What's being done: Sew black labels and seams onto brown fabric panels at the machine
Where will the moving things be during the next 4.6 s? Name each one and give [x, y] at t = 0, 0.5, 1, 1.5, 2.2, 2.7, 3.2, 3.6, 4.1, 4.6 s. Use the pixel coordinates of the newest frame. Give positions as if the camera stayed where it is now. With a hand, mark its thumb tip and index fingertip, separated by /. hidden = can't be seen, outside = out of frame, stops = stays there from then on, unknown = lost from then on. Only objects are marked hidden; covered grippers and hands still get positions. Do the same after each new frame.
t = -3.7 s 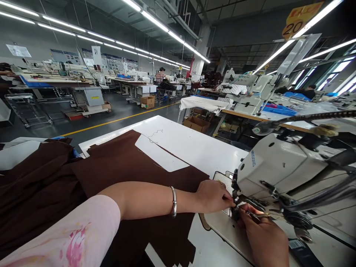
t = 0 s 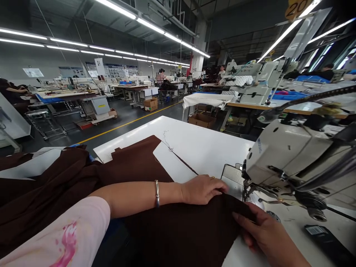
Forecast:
brown fabric panel: [175, 217] [159, 241] [175, 240] [182, 239] [192, 220] [195, 213] [193, 216] [192, 213] [189, 210] [193, 212]
left hand: [221, 192]/[226, 193] [239, 217]/[237, 208] [243, 221]/[241, 208] [241, 217]/[235, 212] [248, 213]/[245, 209] [248, 212]/[245, 209] [248, 212]/[246, 208] [247, 213]/[245, 210] [245, 208]/[243, 206] [243, 199]/[241, 200]
right hand: [232, 208]/[233, 207] [235, 217]/[236, 212] [237, 218]/[239, 220] [239, 217]/[241, 220] [244, 211]/[238, 211] [247, 215]/[239, 214] [247, 212]/[240, 215] [248, 211]/[241, 218] unknown

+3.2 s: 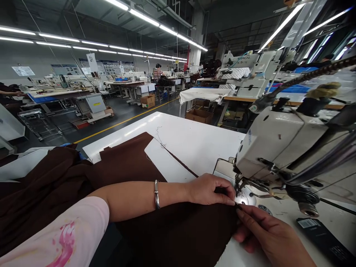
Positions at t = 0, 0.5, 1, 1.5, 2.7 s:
left hand: [236, 206]/[235, 202] [236, 207]/[234, 204] [234, 202]/[233, 200] [234, 193]/[232, 194] [233, 188]/[233, 190]

